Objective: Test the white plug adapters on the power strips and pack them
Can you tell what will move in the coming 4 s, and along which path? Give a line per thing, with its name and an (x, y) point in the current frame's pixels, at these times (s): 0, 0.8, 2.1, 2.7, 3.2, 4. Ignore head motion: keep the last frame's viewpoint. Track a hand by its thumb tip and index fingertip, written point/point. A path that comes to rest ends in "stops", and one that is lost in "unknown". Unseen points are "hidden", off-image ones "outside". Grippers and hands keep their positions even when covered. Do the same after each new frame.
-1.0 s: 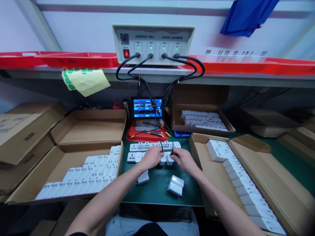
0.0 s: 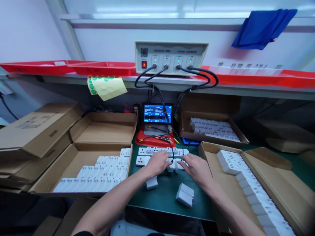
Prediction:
pair of white plug adapters: (149, 161) (153, 161) (120, 156) hidden hidden hidden
white plug adapter: (152, 185) (152, 185) (152, 185) (154, 189) (142, 156) (148, 162)
white plug adapter: (187, 191) (187, 191) (186, 172) (158, 164) (153, 161) (156, 165)
left hand: (170, 164)/(171, 161) (157, 168)/(155, 150) (135, 158)/(133, 152) (153, 193)/(154, 187) (142, 158)/(140, 150) (149, 166)/(150, 157)
right hand: (178, 162)/(183, 165) (163, 171)/(150, 161) (187, 172)/(184, 166) (160, 169)/(158, 158) (154, 170)/(154, 159) (185, 163)/(186, 163)

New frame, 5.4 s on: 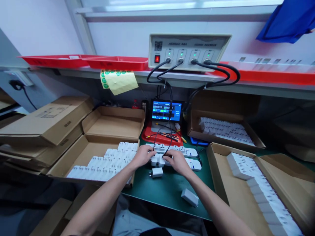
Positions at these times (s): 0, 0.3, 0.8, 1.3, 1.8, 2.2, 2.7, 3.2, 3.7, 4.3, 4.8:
pair of white plug adapters: hidden hidden hidden hidden (181, 161) (166, 170) (92, 150) hidden hidden hidden hidden
white plug adapter: (157, 172) (157, 172) (157, 172) (157, 172) (157, 172) (157, 172) (157, 172) (157, 172) (165, 169) (177, 163) (176, 165)
white plug adapter: (190, 197) (190, 197) (190, 197) (190, 197) (190, 197) (190, 197) (190, 182) (189, 168) (187, 162) (184, 162) (188, 162)
left hand: (156, 153)/(152, 158) (156, 154)/(153, 159) (156, 154)/(152, 159) (154, 156)/(152, 160) (157, 159)/(157, 153) (164, 183)/(171, 170) (90, 149)/(90, 147) (100, 148)/(97, 151) (156, 177)/(161, 177) (171, 159)/(174, 162) (171, 173)/(175, 164)
right hand: (164, 157)/(164, 161) (165, 158)/(165, 162) (164, 159)/(165, 162) (168, 161)/(167, 157) (182, 165)/(176, 160) (171, 169)/(164, 158) unknown

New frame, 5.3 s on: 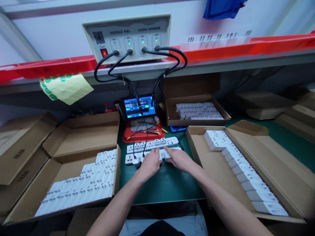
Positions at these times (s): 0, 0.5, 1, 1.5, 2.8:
white plug adapter: (137, 163) (137, 163) (137, 163) hidden (142, 158)
white plug adapter: (167, 155) (161, 158) stops
black test cable: (134, 153) (134, 153) (136, 153) (152, 149) (160, 148)
black test cable: (144, 152) (144, 152) (148, 148) (170, 146) (170, 148)
left hand: (160, 162)/(160, 151) (155, 161)/(155, 157) (138, 159)/(140, 159) (155, 152)/(156, 156) (147, 167)/(148, 149)
right hand: (169, 163)/(164, 149) (169, 161)/(161, 148) (149, 153)/(149, 154) (170, 151)/(171, 154) (155, 163)/(151, 155)

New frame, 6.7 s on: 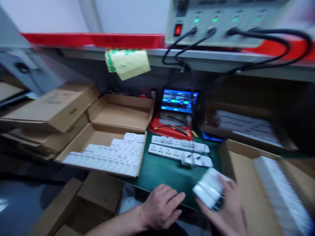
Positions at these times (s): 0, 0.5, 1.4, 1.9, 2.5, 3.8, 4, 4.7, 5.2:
stack of white plug adapters: (211, 188) (182, 182) (177, 178) (176, 177) (170, 176) (165, 175) (167, 175) (176, 173) (175, 195)
stack of white plug adapters: hidden outside outside outside (198, 183) (198, 189) (199, 188) (203, 183) (196, 194)
left hand: (179, 215)/(186, 197) (177, 197)/(177, 176) (180, 187)/(175, 165) (181, 187)/(174, 164) (172, 186)/(171, 163) (167, 186)/(166, 160) unknown
right hand: (189, 192)/(200, 176) (175, 210)/(193, 185) outside/(298, 226) outside/(283, 218) (196, 186)/(209, 175) (192, 199)/(204, 176) unknown

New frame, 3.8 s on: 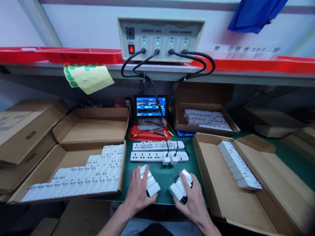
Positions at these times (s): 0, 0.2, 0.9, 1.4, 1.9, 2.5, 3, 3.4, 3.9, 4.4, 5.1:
stack of white plug adapters: (150, 182) (150, 181) (153, 176) (158, 199) (157, 191) (149, 182) stops
stack of white plug adapters: (181, 186) (180, 184) (178, 179) (175, 191) (175, 186) (181, 183) stops
white plug adapter: hidden hidden hidden hidden hidden (152, 197) (135, 161) (133, 157) (143, 157) (146, 158) (143, 161)
white plug adapter: hidden hidden hidden hidden hidden (176, 201) (158, 162) (154, 157) (155, 159) (153, 158) hidden

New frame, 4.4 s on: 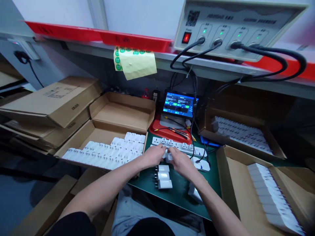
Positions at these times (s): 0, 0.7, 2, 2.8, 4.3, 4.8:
white plug adapter: (193, 164) (193, 164) hidden (183, 161) hidden hidden
black test cable: (193, 154) (192, 155) (162, 143) (164, 147) stops
black test cable: (202, 158) (200, 156) (175, 148) stops
white plug adapter: hidden (198, 180) (198, 180) (198, 180) (194, 176) (200, 164)
left hand: (161, 161)/(165, 152) (183, 161)/(186, 155) (161, 150)/(161, 152) (161, 152)/(161, 150) (115, 133)/(112, 138) (164, 187)/(170, 177)
right hand: (172, 161)/(167, 156) (195, 161)/(194, 163) (171, 153)/(170, 155) (182, 166)/(175, 153) (194, 179)/(190, 174) (205, 166)/(203, 155)

